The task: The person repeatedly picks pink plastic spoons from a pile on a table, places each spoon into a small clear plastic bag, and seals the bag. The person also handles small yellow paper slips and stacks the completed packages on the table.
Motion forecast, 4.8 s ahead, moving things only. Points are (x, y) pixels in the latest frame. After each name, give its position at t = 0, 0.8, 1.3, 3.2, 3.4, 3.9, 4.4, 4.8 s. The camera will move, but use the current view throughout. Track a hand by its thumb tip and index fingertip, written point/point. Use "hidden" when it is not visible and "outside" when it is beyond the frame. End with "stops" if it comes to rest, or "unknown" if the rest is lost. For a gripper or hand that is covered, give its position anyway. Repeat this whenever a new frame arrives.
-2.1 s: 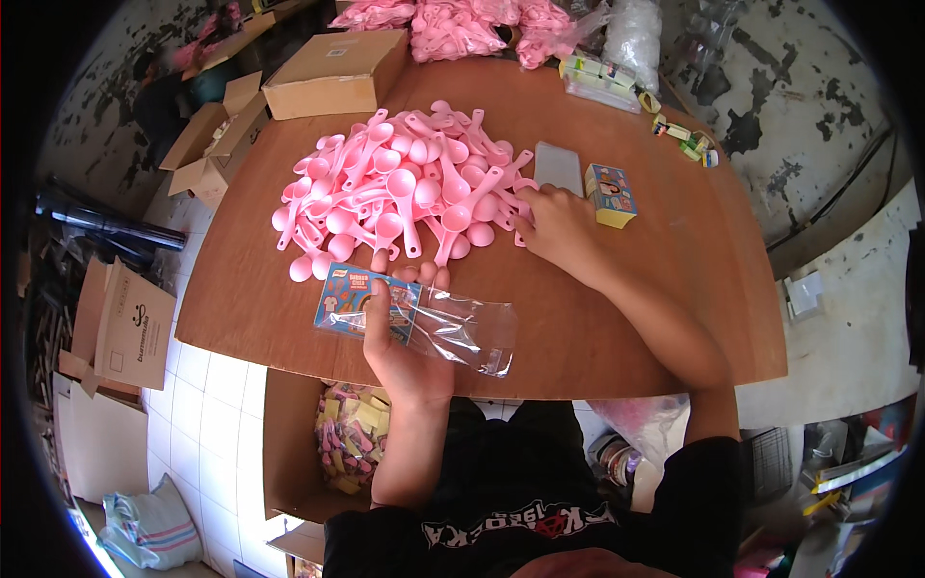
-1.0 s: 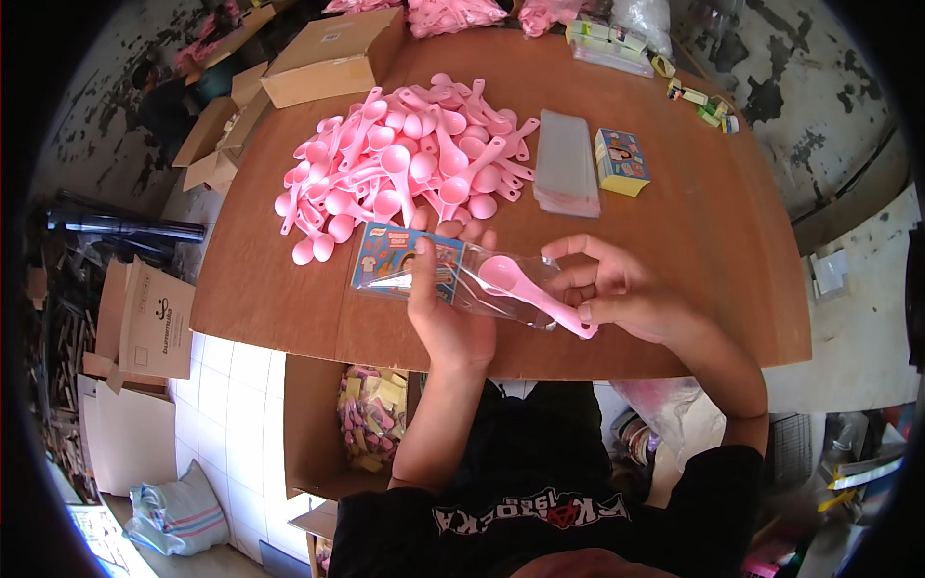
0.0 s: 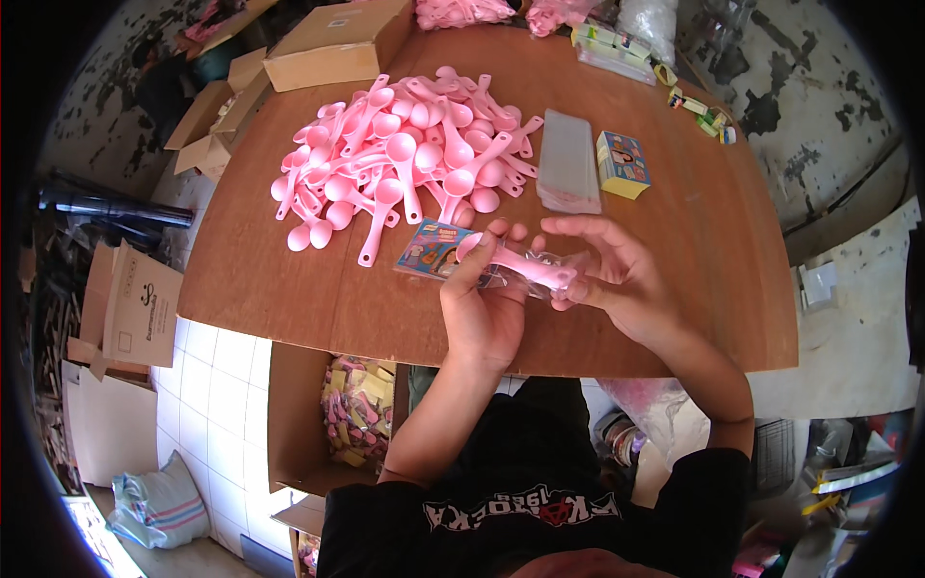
clear plastic bag with printed card inside: (491, 264) (571, 243) (571, 306) (534, 270) (536, 277) (544, 301) (438, 434) hidden
pink plastic spoon: (515, 262) (574, 248) (547, 287) (513, 250) (519, 268) (521, 281) (430, 419) hidden
left hand: (484, 239)/(474, 212) (591, 249)/(568, 190) (572, 270)/(577, 241) (526, 254)/(528, 230) (513, 252)/(520, 231) (500, 268)/(518, 260) (429, 435)/(436, 409) (400, 443)/(400, 416)
right hand: (567, 287)/(556, 219) (612, 202)/(607, 201) (596, 247)/(600, 236) (570, 242)/(560, 229) (573, 244)/(562, 231) (586, 263)/(569, 262) (573, 267)/(565, 236) (572, 181)/(578, 179)

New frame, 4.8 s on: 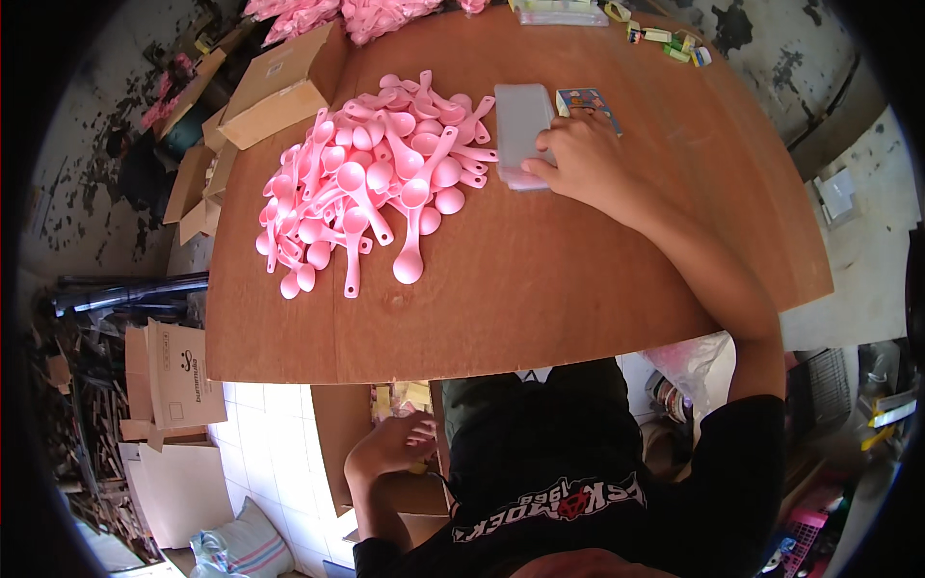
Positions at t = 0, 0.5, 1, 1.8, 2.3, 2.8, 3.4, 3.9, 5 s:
clear plastic bag: (523, 136) (523, 136) (459, 241) (476, 272) (489, 284) (492, 284) (484, 285) (498, 295) (445, 272)
printed card with yellow back: (587, 108) (587, 108) (584, 114) (503, 205) (505, 236) (508, 244) (484, 288) hidden (445, 295)
pink plastic spoon: (431, 166) (431, 166) (431, 166) (431, 166) (431, 166) (431, 166) (431, 166) (431, 166) (516, 127)
left hand: (434, 451)/(431, 424) (467, 207)/(483, 166) (464, 243)/(462, 218) (476, 248)/(479, 239) (504, 279)/(497, 246) (506, 276)/(478, 216) (511, 275)/(493, 233) (511, 278)/(497, 236) (466, 262)/(416, 207)
right hand: (540, 153)/(547, 148) (541, 173)/(546, 176) (603, 137)/(598, 124) (553, 161)/(550, 151) (537, 197)/(538, 183) (533, 217)/(528, 202) (526, 258)/(508, 250) (530, 293)/(511, 281) (560, 107)/(541, 109)

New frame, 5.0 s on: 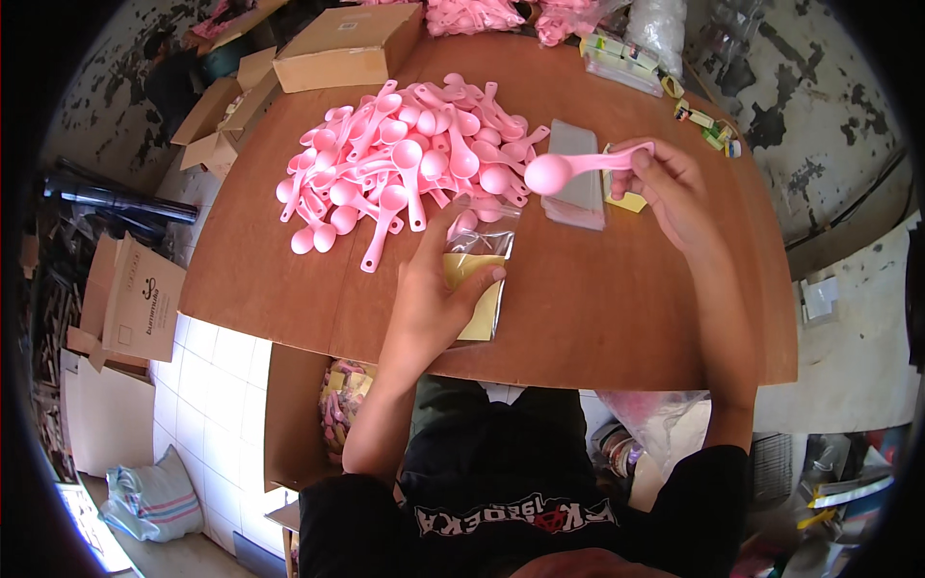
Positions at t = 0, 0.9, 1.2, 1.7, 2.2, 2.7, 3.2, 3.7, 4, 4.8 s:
clear plastic bag: (477, 275) (518, 285) (526, 290) (542, 319) (556, 344) (561, 347) (559, 335) (521, 312) (540, 313) (561, 276)
printed card with yellow back: (471, 296) (513, 320) (520, 318) (532, 339) (532, 379) (544, 376) (547, 358) (508, 355) (525, 354) (551, 292)
pink plastic spoon: (584, 165) (552, 251) (539, 280) (554, 314) (565, 342) (575, 337) (562, 335) (526, 312) (545, 312) (571, 276)
left hand: (498, 271)/(466, 206) (542, 293)/(530, 205) (534, 262)/(537, 227) (544, 299)/(545, 277) (550, 320)/(567, 291) (563, 319)/(571, 296) (543, 324)/(563, 292) (509, 285)/(522, 246) (531, 287)/(540, 247) (578, 302)/(560, 226)
right hand: (624, 161)/(605, 156) (571, 235)/(573, 223) (557, 250)/(564, 235) (578, 270)/(573, 262) (672, 177)/(666, 178) (591, 293)/(594, 276) (594, 289)/(591, 282) (708, 185)/(708, 187) (695, 217)/(691, 211) (608, 232)/(603, 222)

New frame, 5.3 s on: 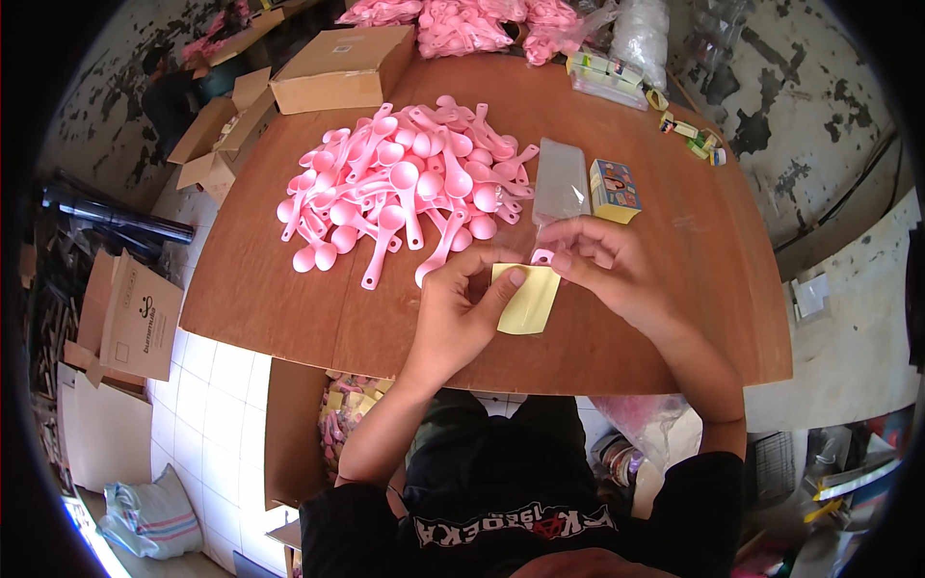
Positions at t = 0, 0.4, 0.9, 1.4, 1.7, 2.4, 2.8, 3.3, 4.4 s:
clear plastic bag: (530, 282) (510, 290) (503, 303) (500, 307) (496, 305) hidden hidden hidden hidden
printed card with yellow back: (526, 298) (509, 303) (500, 309) (499, 312) (495, 311) hidden hidden hidden hidden
pink plastic spoon: (539, 263) (523, 266) (512, 270) (512, 272) (513, 272) hidden hidden hidden hidden
clear plastic bag: hidden hidden hidden hidden hidden (560, 186) (566, 191) (567, 190) (512, 283)
left hand: (522, 278)/(521, 261) (482, 269)/(488, 259) (471, 272)/(481, 261) (461, 270)/(473, 256) (474, 272)/(469, 251) (357, 429)/(349, 413) (481, 485)/(504, 463) (534, 241)/(552, 220) (517, 248)/(518, 248)
right hand: (555, 252)/(539, 238) (535, 255)/(522, 249) (537, 275)/(524, 272) (544, 283)/(521, 281) (522, 305)/(520, 285) (578, 224)/(574, 218) (566, 218)/(570, 219) (587, 197)/(588, 196) (630, 208)/(631, 200)

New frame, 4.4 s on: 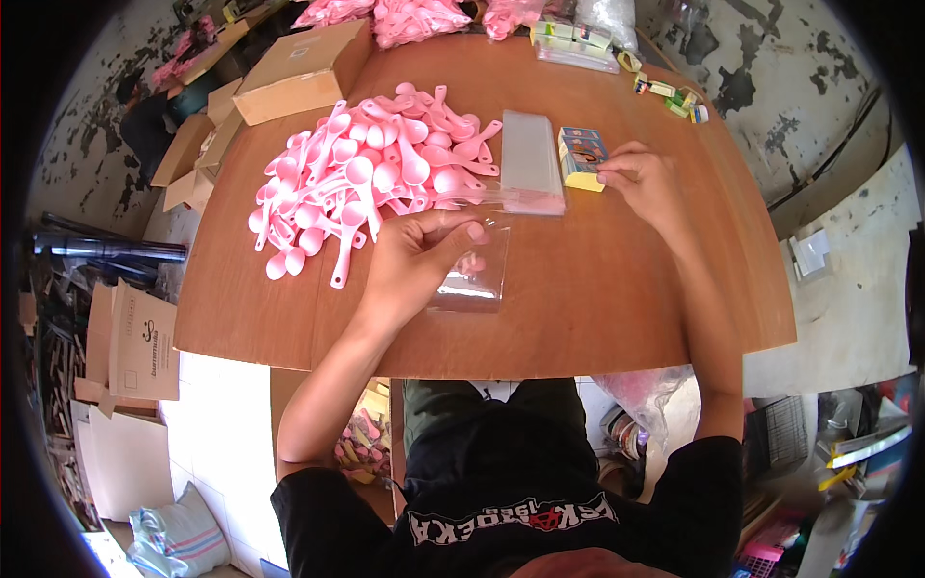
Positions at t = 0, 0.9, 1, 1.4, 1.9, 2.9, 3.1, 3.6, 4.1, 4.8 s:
clear plastic bag: (474, 266) (473, 286) (472, 286) (465, 309) (470, 293) (441, 288) (387, 305) (378, 300) (357, 283) (379, 285)
printed card with yellow back: (584, 150) (521, 193) (520, 195) (499, 245) (478, 274) (409, 266) (349, 283) (332, 284) (309, 278) (331, 277)
pink plastic spoon: hidden hidden hidden hidden hidden hidden hidden (466, 157) (472, 160) (457, 290)
left hand: (477, 229)/(481, 229) (485, 247)/(489, 241) (486, 249)/(489, 242) (499, 264)/(500, 259) (505, 250)/(510, 232) (373, 265)/(451, 240) (333, 269)/(373, 252) (324, 268)/(358, 245) (302, 258)/(333, 225) (341, 261)/(365, 232)
right hand: (605, 175)/(606, 166) (575, 176)/(572, 167) (571, 180)/(568, 171) (532, 215)/(531, 204) (517, 245)/(511, 234) (481, 294)/(467, 272) (469, 352)/(454, 331) (478, 160)/(473, 152) (491, 176)/(487, 164) (499, 296)/(472, 274)

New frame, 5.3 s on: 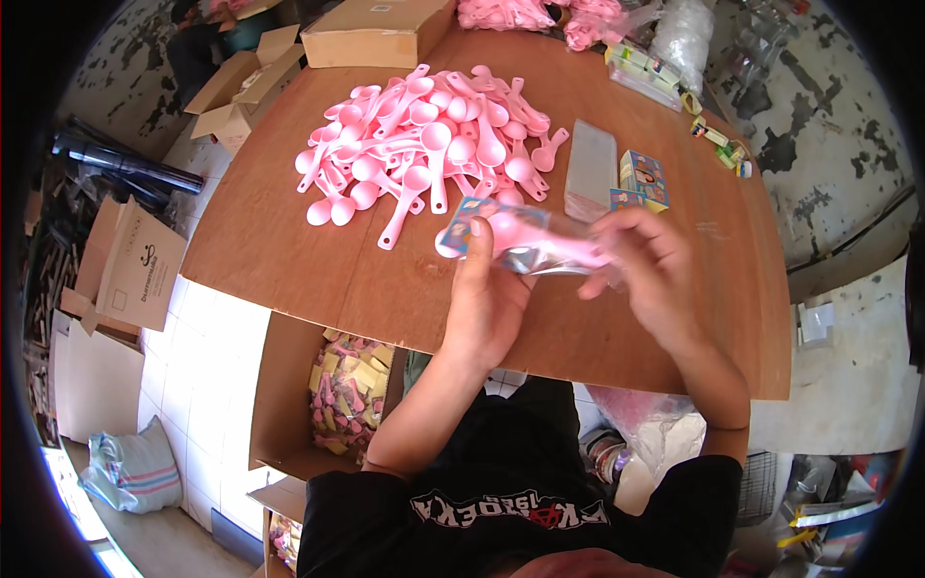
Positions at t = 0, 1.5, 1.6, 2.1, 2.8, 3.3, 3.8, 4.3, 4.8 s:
clear plastic bag: (520, 241) (582, 301) (585, 306) (561, 278) (596, 260) (575, 264) (578, 279) (580, 296) (581, 296)
printed card with yellow back: (488, 230) hidden (569, 338) (555, 310) (598, 284) (572, 293) (577, 312) stops
pink plastic spoon: (541, 240) hidden hidden (534, 279) (575, 245) (553, 247) (557, 252) (556, 263) (559, 264)
left hand: (476, 222)/(506, 204) (571, 286)/(587, 253) (572, 289)/(591, 258) (549, 239)/(545, 217) (583, 253)/(573, 195) (550, 236)/(553, 215) (543, 240)/(554, 212) (540, 243)/(558, 233) (543, 251)/(556, 249)
right hand: (605, 244)/(593, 234) (610, 262)/(612, 248) (617, 258)/(619, 248) (737, 198)/(734, 193) (603, 249)/(605, 238) (600, 240)/(592, 224) (612, 239)/(606, 227) (624, 247)/(613, 247) (628, 259)/(613, 259)

